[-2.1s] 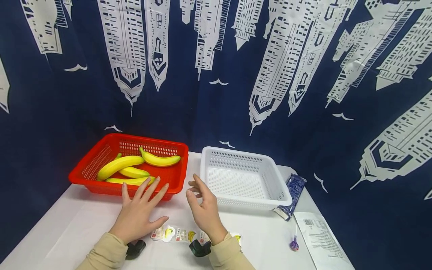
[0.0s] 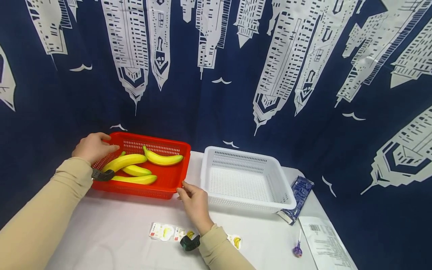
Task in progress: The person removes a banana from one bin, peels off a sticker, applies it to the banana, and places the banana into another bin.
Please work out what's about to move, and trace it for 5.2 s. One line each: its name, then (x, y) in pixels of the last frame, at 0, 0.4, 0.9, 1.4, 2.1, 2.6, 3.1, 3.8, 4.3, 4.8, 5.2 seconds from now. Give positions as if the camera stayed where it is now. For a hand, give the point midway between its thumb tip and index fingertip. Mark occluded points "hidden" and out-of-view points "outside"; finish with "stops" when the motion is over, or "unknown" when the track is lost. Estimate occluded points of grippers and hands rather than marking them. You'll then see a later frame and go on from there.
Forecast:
yellow banana: (123, 161) (123, 161) (123, 161) (123, 159) (123, 156) (125, 153) (146, 153) (183, 194) (184, 210) stops
left hand: (119, 144) (121, 161) (119, 167) (121, 167) (121, 167) (127, 160) (146, 159) (177, 200) (179, 208) (180, 208) (182, 214)
right hand: (183, 185) (184, 186) (183, 186) (183, 186) (183, 186) (183, 186) (184, 186) (219, 195) (216, 214) (213, 218) (215, 221)

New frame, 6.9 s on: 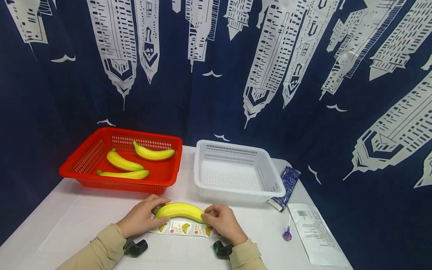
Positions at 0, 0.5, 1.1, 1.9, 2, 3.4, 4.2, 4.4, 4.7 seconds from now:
strip of banana stickers: (191, 228) (191, 228) (190, 230) (192, 233) (192, 232) (192, 233) (191, 237) (196, 234) (195, 235)
single banana sticker: (159, 228) (159, 228) (159, 228) (161, 230) (160, 223) (162, 222) (171, 220) (178, 213) (181, 218)
left hand: (175, 211) (175, 209) (176, 211) (175, 217) (174, 222) (176, 222) (183, 214) (185, 207) (190, 218)
right hand: (207, 215) (193, 221) (186, 230) (189, 228) (191, 226) (186, 225) (190, 226) (194, 221) (193, 219)

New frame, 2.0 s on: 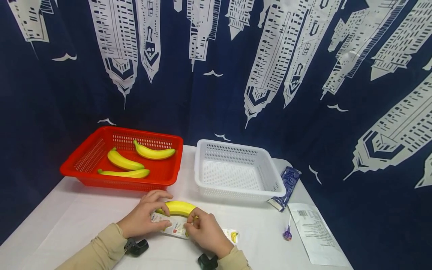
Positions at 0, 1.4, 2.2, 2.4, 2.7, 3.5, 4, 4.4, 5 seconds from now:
single banana sticker: (161, 222) (163, 221) (172, 219) (179, 212) (182, 217) (181, 219) (180, 219) (180, 217) (179, 209)
left hand: (174, 221) (177, 221) (184, 213) (186, 206) (191, 217) (189, 219) (190, 218) (187, 218) (180, 207)

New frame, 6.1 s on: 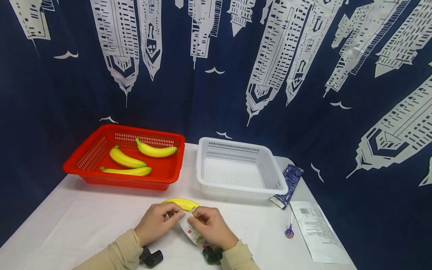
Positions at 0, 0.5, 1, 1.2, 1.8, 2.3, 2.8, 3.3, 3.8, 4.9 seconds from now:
yellow banana: (180, 204) (180, 204) (180, 204) (180, 204) (180, 204) (180, 206) (178, 219) stops
strip of banana stickers: (196, 236) (205, 234) (229, 225) (226, 224) (219, 223) (207, 204) stops
single banana sticker: (188, 213) (186, 210) (161, 190) (172, 201) (175, 202) (174, 202) (175, 205) (179, 208) (183, 212) (190, 212)
left hand: (189, 215) (189, 217) (168, 194) (175, 202) (179, 204) (178, 202) (178, 205) (183, 207) (185, 212) (190, 219)
right hand: (195, 221) (202, 223) (227, 215) (226, 213) (219, 206) (204, 213) (205, 219) (203, 222) (204, 209) (198, 204)

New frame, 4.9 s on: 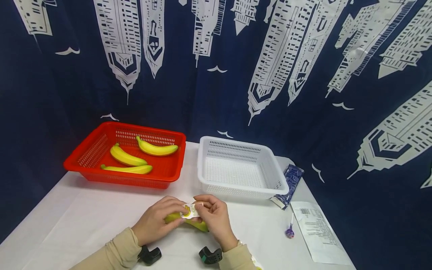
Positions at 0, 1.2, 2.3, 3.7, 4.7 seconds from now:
single banana sticker: (191, 211) (185, 213) stops
left hand: (192, 218) (186, 212) stops
right hand: (199, 203) (196, 210) (193, 212) (192, 214) (194, 210)

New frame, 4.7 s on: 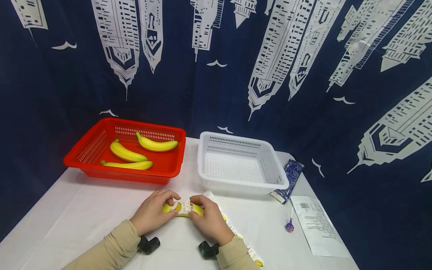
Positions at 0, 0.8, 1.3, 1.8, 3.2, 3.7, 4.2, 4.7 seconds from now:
right hand: (195, 206) (188, 214) (189, 211) (189, 208) (194, 206) stops

